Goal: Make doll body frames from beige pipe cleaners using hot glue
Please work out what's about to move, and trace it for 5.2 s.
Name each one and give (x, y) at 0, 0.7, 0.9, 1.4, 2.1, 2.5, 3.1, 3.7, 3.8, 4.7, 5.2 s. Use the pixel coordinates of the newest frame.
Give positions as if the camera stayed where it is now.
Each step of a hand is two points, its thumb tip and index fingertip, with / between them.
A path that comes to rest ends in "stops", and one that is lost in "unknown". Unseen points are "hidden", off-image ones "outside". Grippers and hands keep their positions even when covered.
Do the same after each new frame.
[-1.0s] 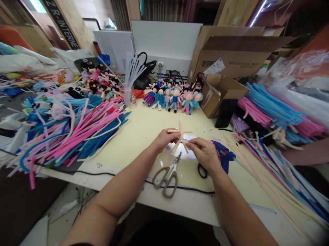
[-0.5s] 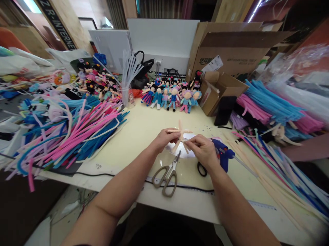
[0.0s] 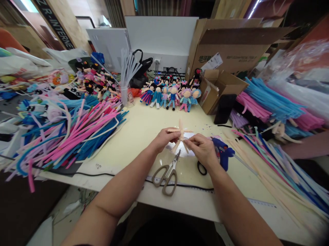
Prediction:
left hand: (181, 134)/(182, 135) (184, 140)/(184, 136) (183, 141)/(184, 135) (183, 141)/(183, 136) (183, 142)/(186, 136) (183, 143)/(183, 138) (185, 143)/(187, 136) (183, 144)/(183, 137) (183, 144)/(183, 138) (185, 137)/(187, 136) (184, 137)/(186, 134)
right hand: (185, 141)/(189, 146) (186, 140)/(190, 146) (187, 140)/(190, 146) (186, 140)/(191, 146) (189, 139)/(189, 140) (188, 140)/(186, 139) (188, 140)/(189, 142) stops

